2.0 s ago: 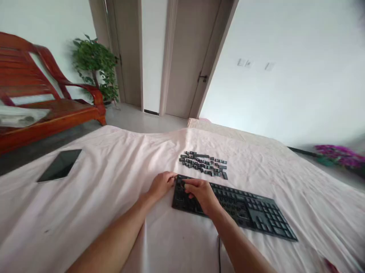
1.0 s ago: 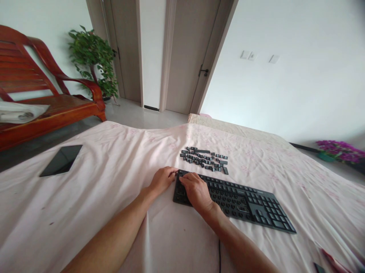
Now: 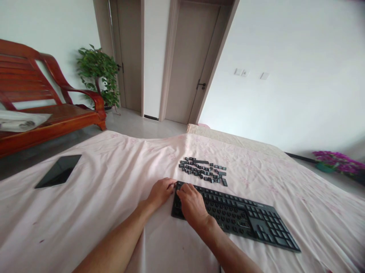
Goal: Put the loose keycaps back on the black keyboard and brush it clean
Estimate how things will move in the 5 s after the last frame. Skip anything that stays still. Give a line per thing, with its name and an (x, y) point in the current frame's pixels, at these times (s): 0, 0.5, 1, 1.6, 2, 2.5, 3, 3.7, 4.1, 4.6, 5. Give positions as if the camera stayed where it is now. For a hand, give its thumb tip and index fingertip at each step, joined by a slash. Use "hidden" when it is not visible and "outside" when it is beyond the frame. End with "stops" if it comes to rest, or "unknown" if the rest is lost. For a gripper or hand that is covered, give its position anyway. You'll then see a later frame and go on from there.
black keycap: hidden hidden hidden hidden hidden hidden (178, 191) (177, 190) (182, 190) (183, 185) (185, 185)
left hand: (173, 186)/(179, 185) (173, 186)/(179, 185) (173, 186)/(178, 183) (178, 191)/(180, 190) (180, 196)/(182, 191) (178, 195)/(182, 187) (177, 195)/(182, 185) (177, 198)/(179, 181) (182, 194)/(184, 184) (181, 184)/(180, 180) (182, 183)/(181, 180)
right hand: (182, 196)/(179, 199) (186, 200)/(177, 197) (183, 193)/(178, 194) (182, 196)/(180, 198) (182, 200)/(180, 202) (183, 196)/(179, 198) (184, 196)/(180, 192) (184, 195)/(179, 193) (187, 192)/(183, 187) (191, 185)/(186, 190) (193, 188)/(186, 191)

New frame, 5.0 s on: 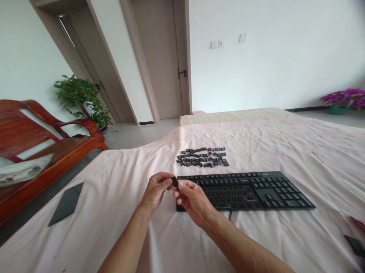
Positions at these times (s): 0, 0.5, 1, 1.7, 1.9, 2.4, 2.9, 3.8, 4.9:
black keycap: (175, 181) (174, 184) (174, 186) (172, 190) (173, 192) (176, 184) (177, 182) (172, 185) hidden
left hand: (172, 180)/(172, 177) (172, 181)/(174, 179) (175, 181)/(174, 181) (174, 184)/(173, 184) (175, 185)/(174, 185) (174, 184)/(174, 180) stops
right hand: (181, 182)/(177, 186) (176, 186)/(174, 187) (175, 190)/(175, 190) (173, 192)/(173, 193) (173, 193)/(174, 193) (179, 183)/(177, 186) (183, 183)/(177, 181) (176, 185)/(170, 181) (180, 189)/(180, 191)

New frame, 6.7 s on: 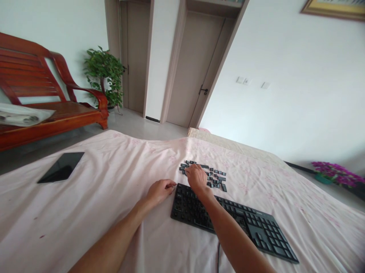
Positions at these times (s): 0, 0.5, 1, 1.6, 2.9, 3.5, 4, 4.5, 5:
black keycap: hidden hidden (179, 179) (184, 198) hidden hidden hidden hidden hidden
black keycap: hidden hidden hidden hidden hidden hidden (182, 179) (189, 193) (189, 199)
right hand: (188, 171)/(186, 171) (183, 172)/(183, 173) (181, 180)/(180, 178) (187, 199)/(185, 197) (195, 182)/(190, 181) (186, 173)/(185, 174) (184, 179)/(184, 179) (191, 194)/(189, 192) (191, 200)/(192, 204)

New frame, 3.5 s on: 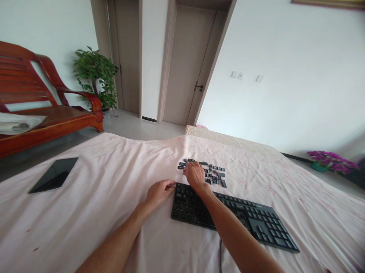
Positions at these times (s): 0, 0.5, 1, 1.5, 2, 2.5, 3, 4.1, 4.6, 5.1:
black keycap: hidden (181, 178) (189, 192) (189, 198) hidden hidden hidden hidden hidden hidden
black keycap: hidden hidden hidden hidden hidden hidden hidden (193, 173) (201, 195) (194, 199)
right hand: (184, 172)/(184, 173) (182, 178)/(183, 178) (190, 193)/(189, 191) (191, 199)/(192, 203) (191, 201)/(191, 204) (195, 209)/(189, 204) (192, 173)/(190, 175) (193, 175)/(192, 171) (204, 196)/(200, 192) (197, 201)/(194, 201)

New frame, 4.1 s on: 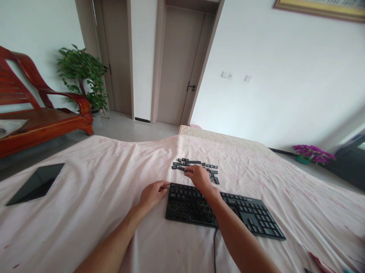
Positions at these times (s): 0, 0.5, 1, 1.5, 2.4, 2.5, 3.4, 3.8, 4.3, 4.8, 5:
black keycap: (186, 171) (194, 192) (188, 198) hidden hidden hidden hidden hidden (190, 197) hidden hidden
right hand: (186, 174)/(185, 170) (197, 193)/(193, 190) (190, 199)/(188, 199) (189, 198)/(189, 203) (191, 200)/(187, 198) (191, 199)/(187, 199) (191, 204)/(186, 198) (192, 202)/(187, 199) (193, 198)/(189, 195) (189, 199)/(188, 202) (190, 199)/(188, 203)

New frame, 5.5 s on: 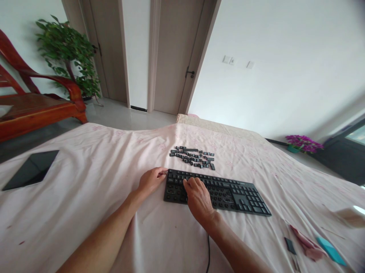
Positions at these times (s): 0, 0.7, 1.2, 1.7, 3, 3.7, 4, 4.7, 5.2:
black keycap: hidden hidden hidden (182, 160) (176, 174) (195, 182) (190, 182) hidden hidden
left hand: (164, 176)/(168, 170) (164, 175)/(168, 170) (164, 175)/(168, 170) (163, 174)/(167, 168) (177, 168)/(177, 175) (169, 173)/(170, 169) stops
right hand: (189, 189)/(183, 183) (187, 159)/(186, 160) (184, 161)/(182, 163) (185, 161)/(182, 156) (179, 175)/(175, 171) (197, 183)/(194, 182) (192, 183)/(190, 183) (195, 188)/(190, 186) (197, 176)/(192, 177)

